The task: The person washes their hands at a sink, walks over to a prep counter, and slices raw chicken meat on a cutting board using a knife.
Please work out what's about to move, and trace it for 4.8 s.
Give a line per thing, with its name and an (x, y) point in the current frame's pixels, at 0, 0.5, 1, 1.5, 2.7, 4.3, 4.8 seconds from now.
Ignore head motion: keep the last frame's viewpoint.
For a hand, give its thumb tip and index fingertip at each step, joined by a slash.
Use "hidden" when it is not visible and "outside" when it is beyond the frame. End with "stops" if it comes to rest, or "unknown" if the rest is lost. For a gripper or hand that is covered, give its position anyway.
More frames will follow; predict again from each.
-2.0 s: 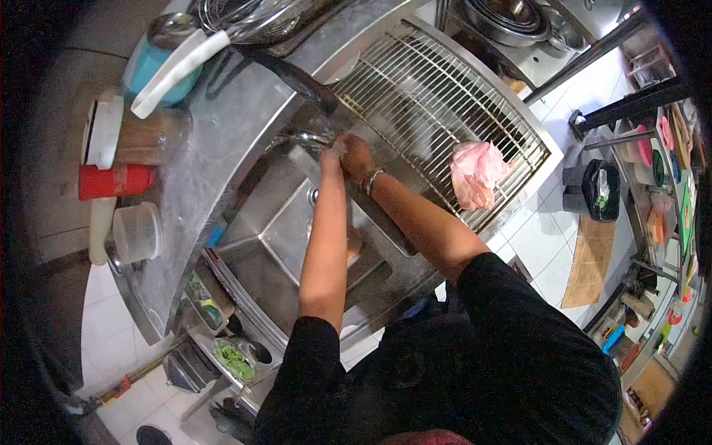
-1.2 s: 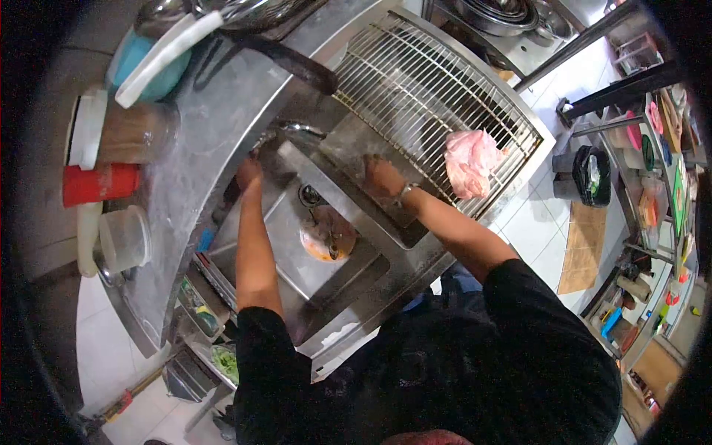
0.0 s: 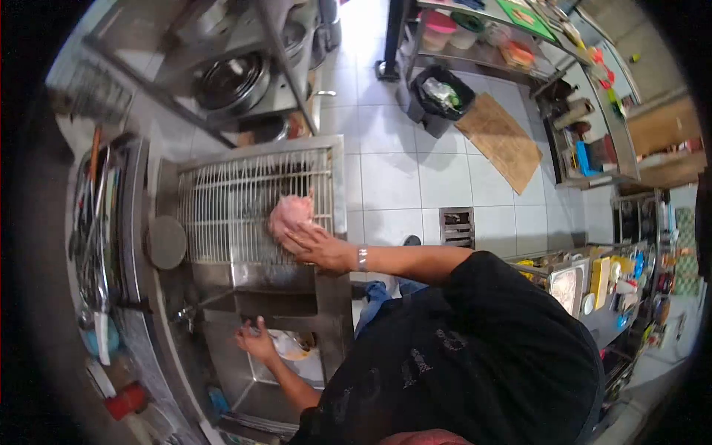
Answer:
steel mixing bowl: hidden hidden hidden hidden hidden (199, 202) (203, 240)
left hand: (259, 319)/(248, 323) (364, 218)/(351, 209) (427, 178)/(417, 167) (396, 133)/(390, 136) (250, 92)/(239, 90) (201, 227)/(195, 220) (226, 246)/(218, 249)
right hand: (318, 264)/(303, 256) (522, 196)/(525, 208) (562, 251)/(567, 240) (628, 226)/(623, 230) (505, 233)/(510, 231) (516, 148)/(514, 147) (545, 100)/(546, 110)

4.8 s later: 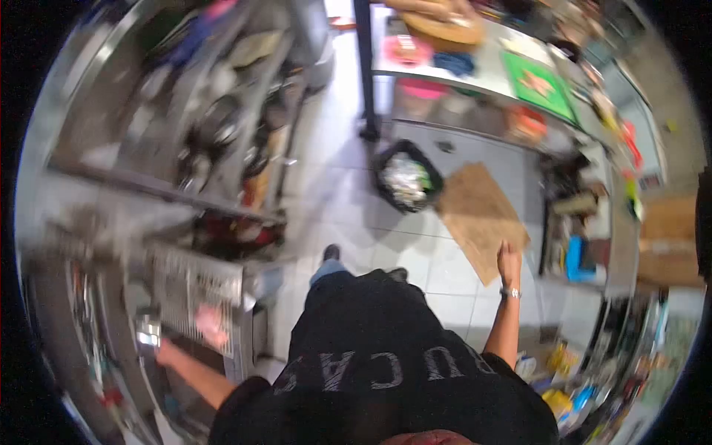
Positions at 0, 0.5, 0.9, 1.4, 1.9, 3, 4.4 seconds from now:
steel mixing bowl: (148, 332) (217, 232) (520, 202) (580, 184) (610, 140) (585, 67) (585, 68)
large black-handled knife: (568, 100) (568, 100) (568, 100) (568, 100) (568, 100) (568, 100) (583, 117)
left hand: (161, 338)/(157, 337) (218, 249)/(215, 248) (489, 221)/(500, 223) (564, 183)/(576, 188) (468, 187)/(462, 190) (564, 200)/(558, 203) (555, 80)/(552, 77)
right hand: (502, 245)/(500, 256) (575, 317)/(581, 316) (558, 262)/(550, 257) (578, 216)/(579, 219) (615, 163)/(615, 164) (595, 80)/(593, 83) (589, 132)/(592, 130)

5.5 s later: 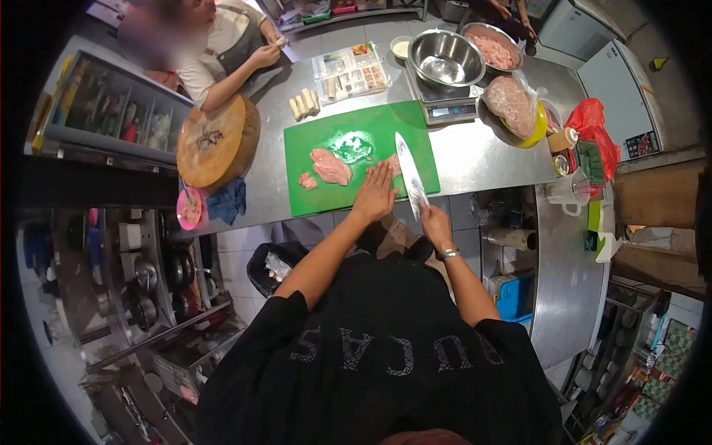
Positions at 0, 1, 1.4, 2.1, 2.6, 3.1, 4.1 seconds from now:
large black-handled knife: (412, 181) (406, 188) (404, 199) (387, 189) (431, 215) (434, 203) (387, 187)
left hand: (396, 190)/(389, 167) (404, 190)/(388, 165) (406, 194)/(387, 166) (405, 197)/(389, 166) (363, 168)/(362, 154) (369, 174)/(366, 171) (356, 150)/(349, 136)
right hand: (422, 203)/(426, 217) (417, 209)/(424, 223) (414, 216)/(422, 229) (396, 207)/(405, 217) (453, 235)/(469, 245) (447, 233)/(451, 249) (399, 204)/(410, 215)

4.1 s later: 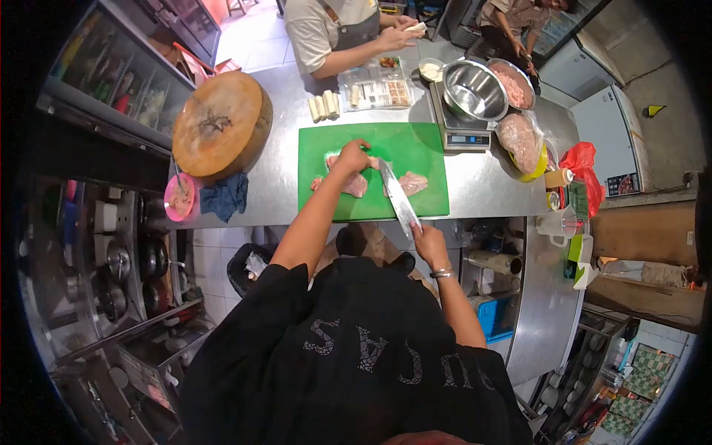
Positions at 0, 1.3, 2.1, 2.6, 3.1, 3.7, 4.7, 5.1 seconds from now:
large black-handled knife: (400, 205) (393, 222) (482, 252) (485, 239) (422, 217) (441, 222) (490, 246) (461, 226)
small raw chicken chunk: (316, 184) hidden hidden hidden (319, 187) (322, 189) (474, 100) hidden
thin raw chicken slice: (374, 162) (384, 166) (442, 109) (459, 81) (480, 103) (480, 103) (480, 103) hidden
left hand: (374, 163)/(367, 147) (374, 155)/(375, 152) (456, 112)/(445, 109) (470, 96)/(455, 89) (320, 190)/(311, 179) (327, 192)/(322, 190) (479, 117)/(476, 98) (389, 191)/(384, 185)
right hand: (415, 223)/(421, 234) (405, 248)/(412, 260) (475, 279)/(469, 291) (488, 265)/(488, 278) (444, 240)/(455, 249) (454, 252)/(460, 266) (487, 277)/(481, 291) (470, 251)/(471, 266)

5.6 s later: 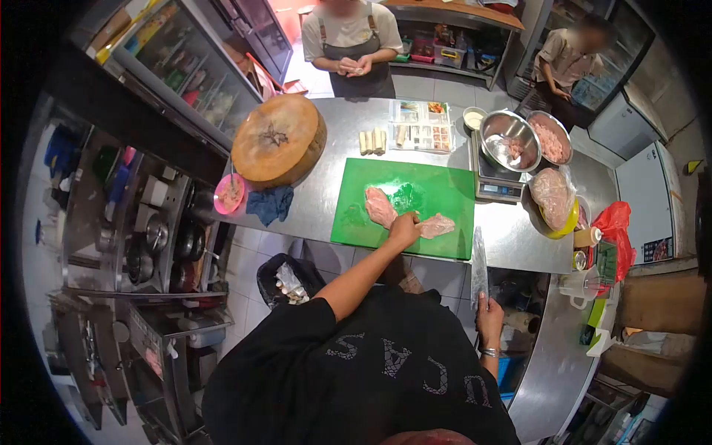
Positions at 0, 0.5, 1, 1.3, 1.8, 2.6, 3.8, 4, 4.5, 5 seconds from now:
large black-handled knife: (479, 270) (491, 272) (455, 254) (465, 244) (443, 231) (456, 238) (472, 271) (438, 258) (429, 239) (423, 277)
flat raw chicken fillet: (435, 226) (453, 216) (431, 227) (436, 228) (440, 227) (442, 228) (434, 231) (429, 230) (435, 231) (436, 232)
left hand: (422, 229)/(415, 225) (454, 210)/(453, 210) (419, 223)/(418, 222) (415, 226)/(417, 216) (420, 237)/(421, 226) (424, 234)/(421, 228) (426, 213)/(426, 208) (417, 227)/(417, 226) (416, 228)/(418, 228) (411, 212)/(413, 212)
right hand: (483, 294)/(483, 309) (493, 294)/(487, 307) (465, 281)/(469, 294) (475, 273)/(481, 279) (470, 249)/(477, 247) (489, 256)/(491, 253) (472, 299)/(473, 306) (441, 283)/(443, 293) (428, 261)/(430, 273) (430, 298)/(434, 308)

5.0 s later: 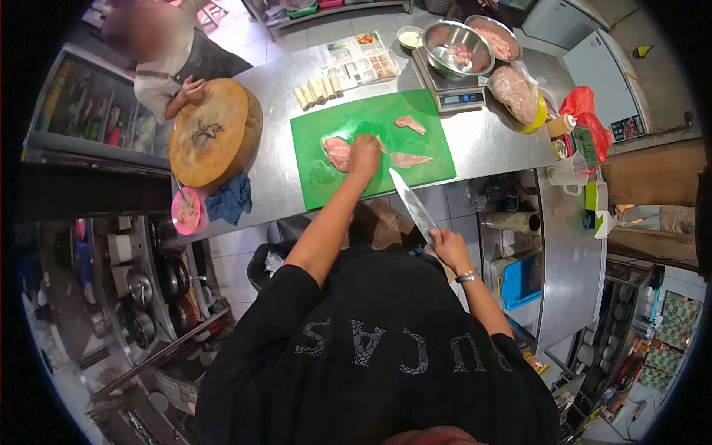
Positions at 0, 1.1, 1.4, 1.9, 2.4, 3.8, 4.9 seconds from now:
large black-handled knife: (416, 210) (437, 203) (428, 180) (452, 205) (432, 179) (426, 185) (429, 201)
flat raw chicken fillet: (409, 160) (409, 160) (410, 162) (421, 158) (418, 134) hidden hidden
raw chicken strip: (411, 123) (411, 123) (411, 123) (411, 123) (411, 123) (409, 162) (415, 159)
left hand: (378, 149)/(380, 147) (393, 156)/(393, 147) (411, 165)/(410, 160) (378, 137)/(377, 136) (426, 138)/(418, 133) (401, 165)/(396, 162) (394, 157)/(395, 156)
right hand: (433, 229)/(439, 238) (450, 229)/(455, 237) (439, 204)/(443, 215) (459, 228)/(463, 238) (444, 200)/(449, 211) (442, 204)/(446, 215) (445, 222)/(452, 230)

